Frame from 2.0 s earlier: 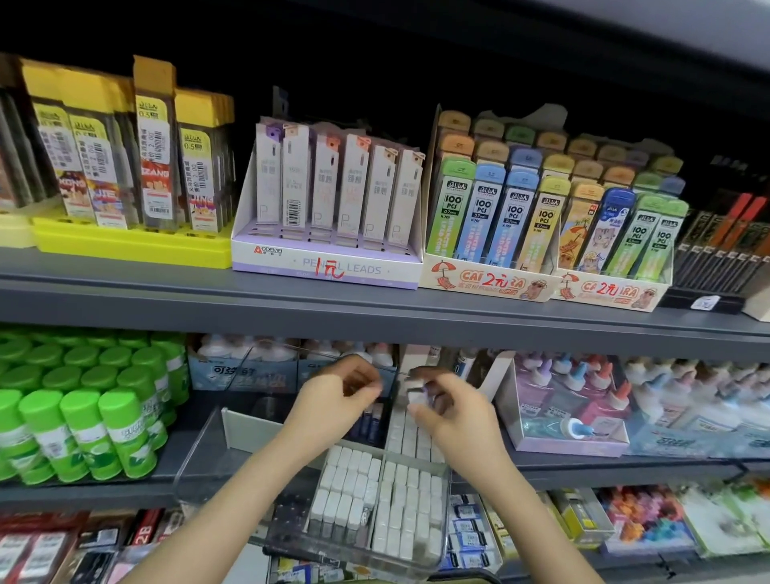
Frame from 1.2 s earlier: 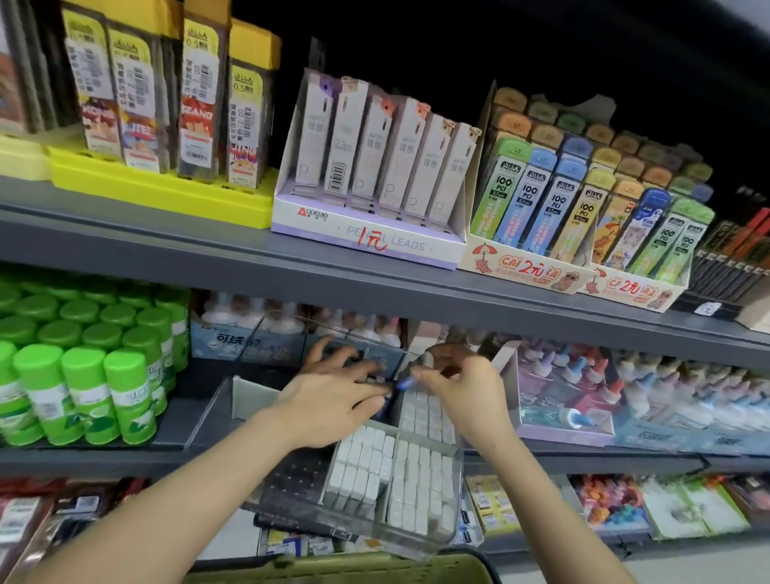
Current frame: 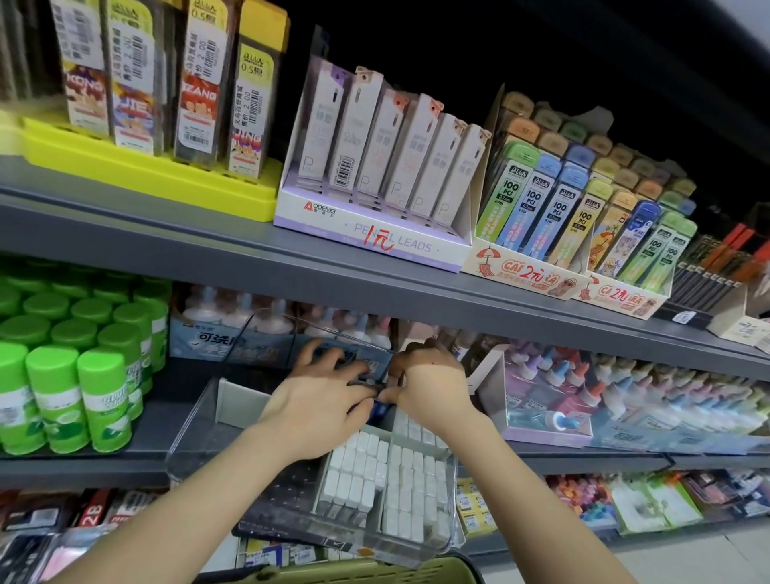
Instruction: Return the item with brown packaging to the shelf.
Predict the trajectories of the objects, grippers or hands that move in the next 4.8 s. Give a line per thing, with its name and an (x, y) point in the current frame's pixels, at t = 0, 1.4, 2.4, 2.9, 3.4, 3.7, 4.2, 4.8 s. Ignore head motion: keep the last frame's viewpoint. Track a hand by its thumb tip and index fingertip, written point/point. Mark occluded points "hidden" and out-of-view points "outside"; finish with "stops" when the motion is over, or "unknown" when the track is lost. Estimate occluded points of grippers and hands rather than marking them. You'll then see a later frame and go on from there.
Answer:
blue and white eraser: (387, 391) (386, 407) (386, 407) hidden hidden hidden hidden hidden
left hand: (364, 397)/(362, 407) (364, 408)/(364, 366) outside outside outside outside outside outside
right hand: (375, 383)/(392, 373) (411, 399)/(404, 383) outside outside outside outside outside outside

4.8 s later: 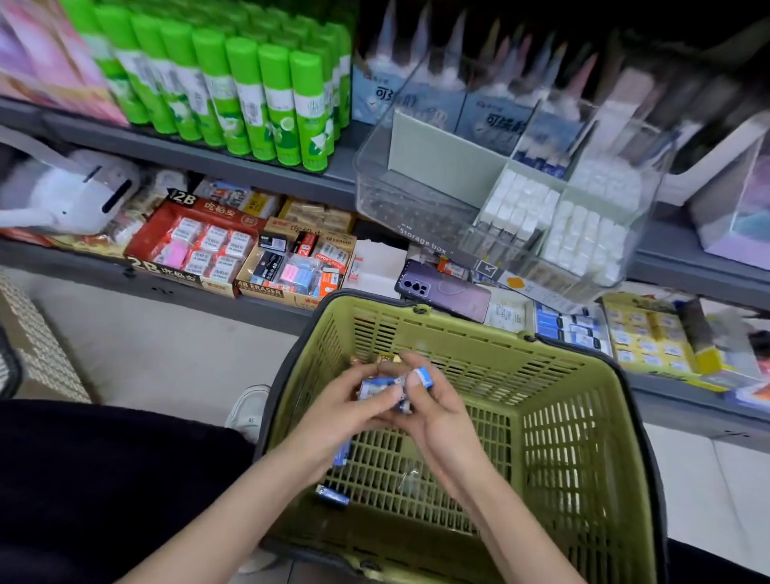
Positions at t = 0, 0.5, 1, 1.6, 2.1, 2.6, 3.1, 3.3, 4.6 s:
blue and white eraser: (395, 400) (409, 378) (546, 238) (601, 110) (530, 158) (521, 159) (519, 159) (520, 161) hidden
blue and white eraser: (407, 380) (401, 356) (540, 161) (486, 98) (475, 108) (476, 106) (475, 109) (475, 109) (533, 100)
blue and white eraser: (374, 390) (380, 369) (526, 185) (490, 124) (480, 130) (479, 128) (477, 128) (477, 129) (520, 137)
left hand: (408, 387)/(396, 366) (402, 380)/(405, 356) (547, 182)/(556, 157) (481, 110)/(492, 85) (473, 117)/(479, 93) (474, 119)/(483, 88) (473, 123)/(483, 90) (473, 123)/(483, 90) (526, 113)/(538, 101)
right hand: (405, 374)/(395, 354) (401, 359)/(406, 346) (512, 254)/(537, 187) (619, 88)/(629, 88) (544, 151)/(538, 134) (507, 155)/(523, 141) (528, 164)/(540, 152) (548, 162)/(569, 139) (549, 97)/(547, 76)

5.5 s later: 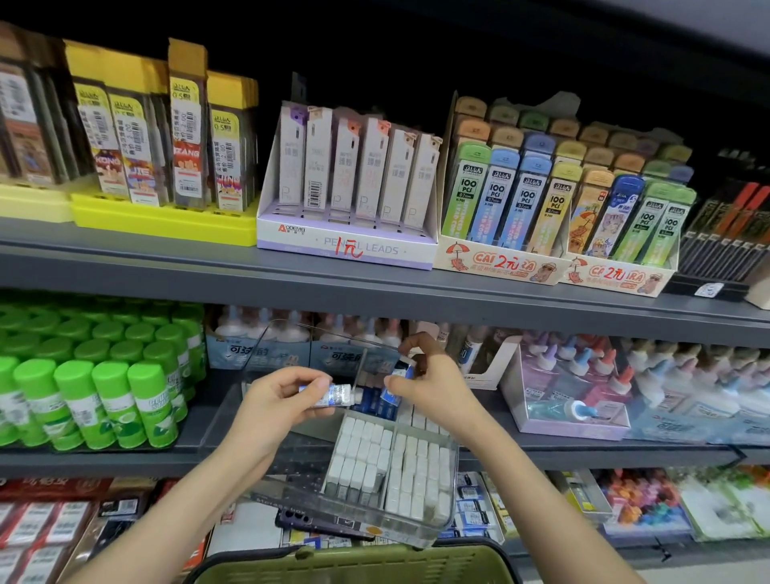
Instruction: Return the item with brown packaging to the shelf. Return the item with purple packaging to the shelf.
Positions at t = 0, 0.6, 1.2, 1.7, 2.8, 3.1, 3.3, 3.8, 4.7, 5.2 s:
blue and white eraser: (396, 384) (384, 391) (364, 396) (369, 399) hidden hidden hidden hidden hidden hidden
blue and white eraser: (333, 395) (326, 390) (326, 392) (328, 384) (334, 385) (350, 390) (373, 391) (447, 401) (393, 391) (386, 398)
left hand: (325, 383)/(330, 378) (326, 388)/(329, 377) (326, 402)/(332, 378) (326, 391)/(328, 371) (321, 383)/(323, 366) (337, 382)/(335, 367) (359, 380)/(358, 378) (387, 384)/(394, 384) (368, 403)/(373, 401) (365, 404)/(369, 401)
right hand: (385, 375)/(396, 351) (390, 378)/(390, 364) (364, 417)/(378, 407) (371, 394)/(368, 381) (358, 399)/(375, 387) (367, 388)/(370, 361) (377, 401)/(374, 376) (444, 402)/(451, 382) (401, 381)/(408, 382) (374, 399)/(388, 383)

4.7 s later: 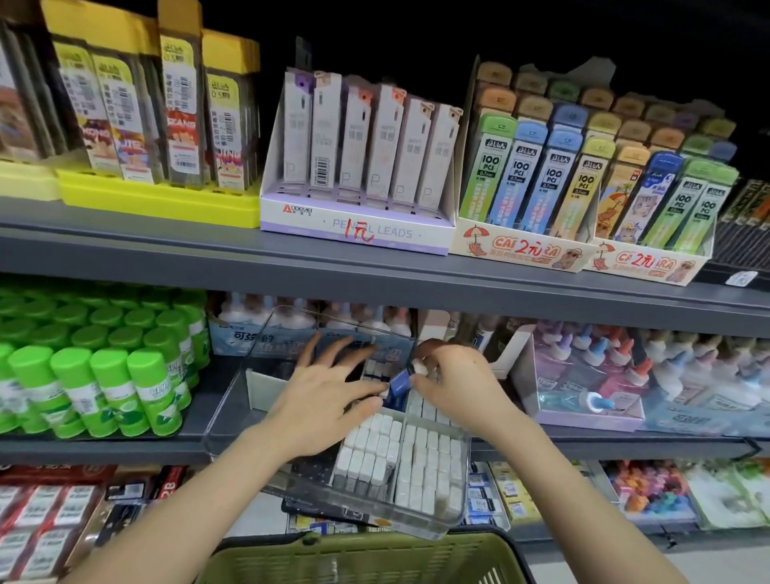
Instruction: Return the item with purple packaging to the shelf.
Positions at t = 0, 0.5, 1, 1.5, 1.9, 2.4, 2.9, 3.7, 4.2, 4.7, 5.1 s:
blue and white eraser: hidden hidden hidden hidden hidden hidden hidden outside (459, 455) (422, 370) (405, 374)
blue and white eraser: hidden hidden hidden hidden hidden hidden hidden (328, 566) (362, 439) (369, 338) (370, 341)
blue and white eraser: hidden hidden hidden hidden hidden hidden hidden outside (381, 474) (384, 366) (383, 368)
blue and white eraser: hidden hidden hidden hidden hidden hidden hidden hidden (376, 447) (377, 347) (380, 347)
left hand: (377, 393)/(382, 390) (374, 394)/(377, 391) (375, 398)/(377, 394) (337, 419)/(338, 404) outside outside outside outside/(372, 548) (388, 455)/(394, 425) (388, 345)/(387, 327) (389, 350)/(387, 327)
right hand: (412, 371)/(419, 372) (383, 389)/(397, 373) (379, 385)/(405, 372) (435, 418)/(431, 419) outside outside outside outside/(342, 535) (458, 446)/(472, 428) (409, 355)/(437, 363) (405, 363)/(431, 367)

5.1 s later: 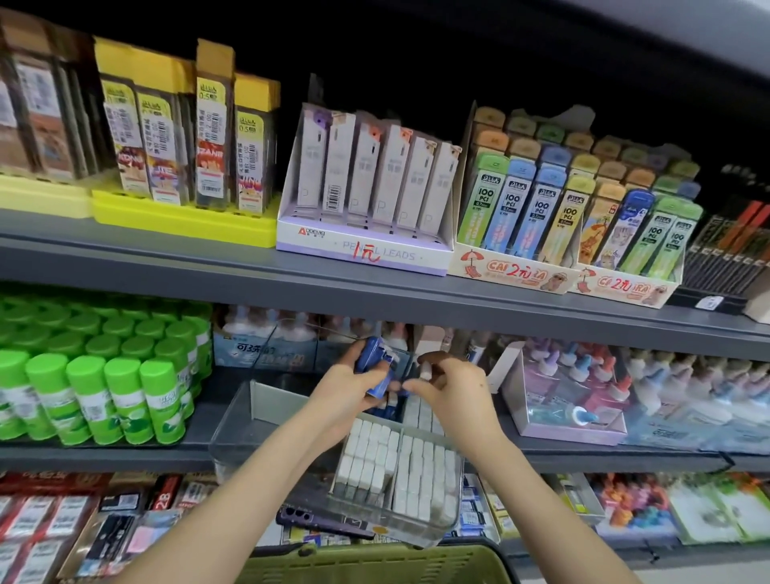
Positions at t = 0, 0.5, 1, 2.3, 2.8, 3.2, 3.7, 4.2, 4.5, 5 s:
blue and white eraser: (369, 354) (371, 350) (367, 350) (313, 361) (360, 375) (403, 389) (379, 406) hidden hidden hidden
blue and white eraser: (381, 380) (385, 376) (381, 375) (317, 387) (354, 404) (321, 372) (325, 378) (367, 381) (404, 373) (385, 407)
blue and white eraser: (379, 360) (380, 358) (374, 358) (300, 367) (339, 377) (311, 359) (312, 366) (346, 384) (345, 376) (332, 374)
left hand: (388, 363)/(386, 341) (388, 360)/(385, 339) (383, 357)/(379, 336) (324, 366)/(319, 348) (361, 384)/(368, 374) (321, 366)/(331, 356) (325, 375)/(330, 361) (363, 397)/(363, 377) (356, 384)/(360, 377) (331, 368)/(343, 369)
right hand: (403, 375)/(427, 379) (413, 372)/(415, 370) (400, 384)/(414, 387) (380, 402)/(360, 397) (367, 391)/(356, 363) (402, 376)/(416, 384) (372, 393)/(365, 400) (369, 379)/(370, 365) (408, 363)/(412, 350) (385, 394)/(376, 390)

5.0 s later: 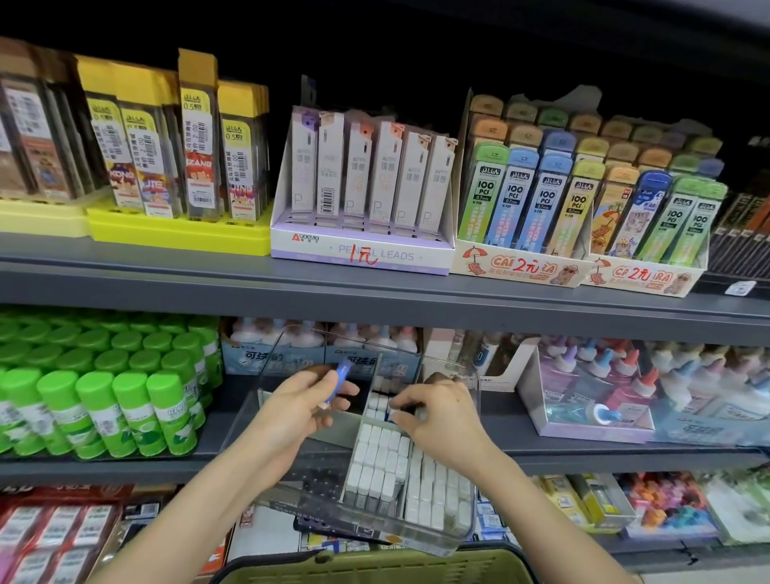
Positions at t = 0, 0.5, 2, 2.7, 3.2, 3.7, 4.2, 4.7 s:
blue and white eraser: (338, 380) (357, 381) (410, 392) (409, 405) (403, 413) hidden hidden hidden
left hand: (336, 374)/(349, 374) (354, 378)/(358, 366) (386, 399)/(399, 410) (388, 404)/(390, 421) (387, 406)/(395, 414) (274, 488)/(282, 475) outside outside
right hand: (393, 399)/(385, 394) (395, 415)/(383, 397) (413, 401)/(398, 375) (401, 406)/(405, 383) (401, 427)/(391, 413) (400, 581)/(383, 574) outside outside

